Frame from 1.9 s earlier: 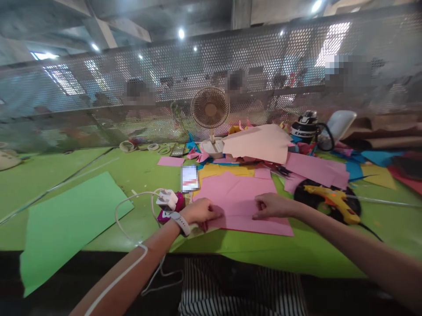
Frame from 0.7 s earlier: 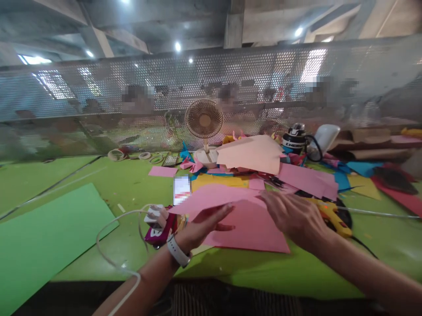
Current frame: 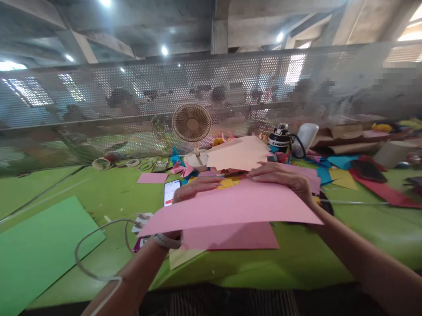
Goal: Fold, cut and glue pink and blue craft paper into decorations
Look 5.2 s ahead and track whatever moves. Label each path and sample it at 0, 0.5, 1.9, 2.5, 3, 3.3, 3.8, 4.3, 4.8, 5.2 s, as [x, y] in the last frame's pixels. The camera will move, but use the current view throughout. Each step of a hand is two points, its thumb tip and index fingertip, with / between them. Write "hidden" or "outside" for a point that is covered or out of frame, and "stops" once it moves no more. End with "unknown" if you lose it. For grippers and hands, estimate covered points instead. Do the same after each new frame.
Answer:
pink paper sheet with angled edge: [232, 206] [233, 231] [230, 206] stops
left hand: [197, 206]/[211, 187] [205, 240]/[218, 232] [208, 207]/[204, 198] [241, 251]/[241, 218] [242, 255]/[240, 220] [242, 255]/[240, 219] [243, 257]/[239, 221] [243, 257]/[239, 221] [243, 256]/[238, 221] [232, 265]/[226, 223]
right hand: [272, 192]/[253, 186] [257, 219]/[247, 219] [252, 207]/[260, 213] [255, 205]/[260, 207] [243, 250]/[239, 223] [243, 249]/[239, 221] [243, 252]/[238, 224] [242, 251]/[239, 222] [247, 248]/[245, 220] [249, 250]/[245, 224]

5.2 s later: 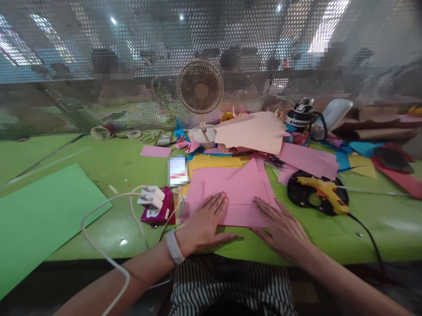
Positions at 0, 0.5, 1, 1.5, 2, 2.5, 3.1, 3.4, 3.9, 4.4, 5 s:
pink paper sheet with angled edge: [237, 184] [233, 188] [224, 186] [225, 185] [228, 184] [231, 185] [232, 185] [231, 185] [224, 178] [226, 184] [226, 184]
left hand: [238, 241]/[233, 201] [219, 246]/[214, 206] [218, 246]/[215, 206] [217, 246]/[214, 205] [217, 233]/[215, 199] [249, 204]/[245, 208] [233, 206]/[217, 210] [213, 202]/[199, 215] [231, 194]/[235, 182] [234, 203]/[234, 182] [235, 209]/[234, 186]
right hand: [254, 228]/[252, 203] [255, 230]/[254, 203] [226, 204]/[240, 210] [251, 208]/[266, 212] [249, 205]/[263, 209] [247, 208]/[263, 212] [247, 208]/[262, 210] [248, 206]/[263, 211] [247, 198]/[257, 202] [279, 162]/[278, 165] [266, 156]/[266, 156]

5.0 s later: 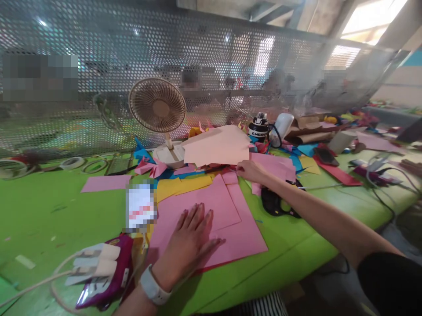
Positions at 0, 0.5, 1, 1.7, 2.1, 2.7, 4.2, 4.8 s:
orange utility knife: hidden hidden [216, 173] [266, 202] [270, 209] [268, 210] [281, 239] [274, 240]
right hand: [239, 171]/[239, 171] [222, 177]/[220, 174] [219, 172]/[213, 170] [263, 204]/[252, 198] [266, 209]/[255, 202] [268, 212]/[254, 205] [271, 239]/[258, 232] [264, 241]/[251, 232]

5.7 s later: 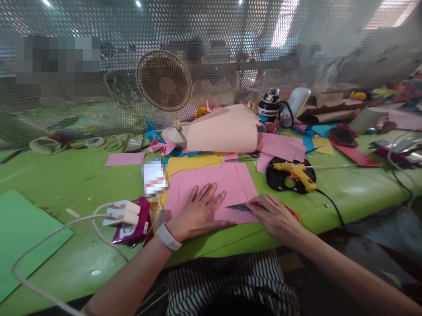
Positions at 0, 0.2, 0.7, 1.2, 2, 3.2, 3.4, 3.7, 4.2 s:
orange utility knife: [265, 211] [265, 208] [264, 205] [258, 206] [251, 209] [243, 211] [248, 211] [244, 212] [238, 213]
right hand: [256, 213]/[244, 207] [257, 210]/[245, 203] [255, 206]/[243, 201] [250, 207]/[239, 203] [245, 212]/[235, 206] [238, 215]/[228, 210] [241, 213]/[232, 207] [234, 214]/[225, 208] [230, 216]/[220, 212]

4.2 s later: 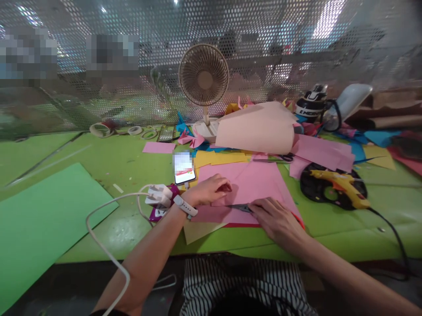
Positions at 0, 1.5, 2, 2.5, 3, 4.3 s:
orange utility knife: [268, 213] [265, 213] [264, 215] [255, 213] [250, 213] [261, 152]
left hand: [227, 194]/[233, 192] [224, 196]/[233, 192] [216, 199]/[228, 193] [213, 199]/[224, 198] [214, 198]/[224, 198] [225, 197]/[226, 181]
right hand: [257, 215]/[246, 208] [256, 216]/[248, 207] [257, 217]/[247, 209] [247, 217]/[239, 209] [241, 217]/[235, 210] [242, 189]/[243, 176]

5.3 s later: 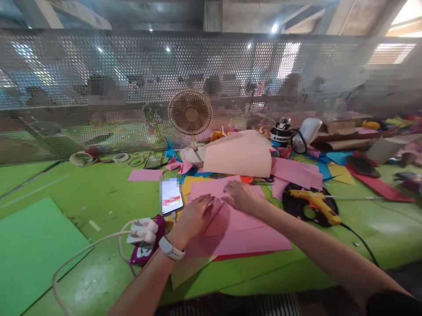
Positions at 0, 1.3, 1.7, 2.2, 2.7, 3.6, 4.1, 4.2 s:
pink paper sheet with angled edge: [236, 217] [253, 228] [260, 222] [259, 213] [236, 206] [231, 206] [226, 208] [225, 209]
left hand: [213, 206]/[218, 199] [225, 223]/[225, 204] [225, 222]/[229, 201] [217, 214]/[230, 204] [228, 225]/[231, 214] [219, 217]/[213, 223] [208, 217]/[203, 223] [206, 217]/[202, 223]
right hand: [222, 198]/[224, 195] [247, 278]/[237, 238] [271, 267]/[262, 261] [293, 225]/[285, 213] [245, 221]/[241, 220] [245, 214]/[250, 217] stops

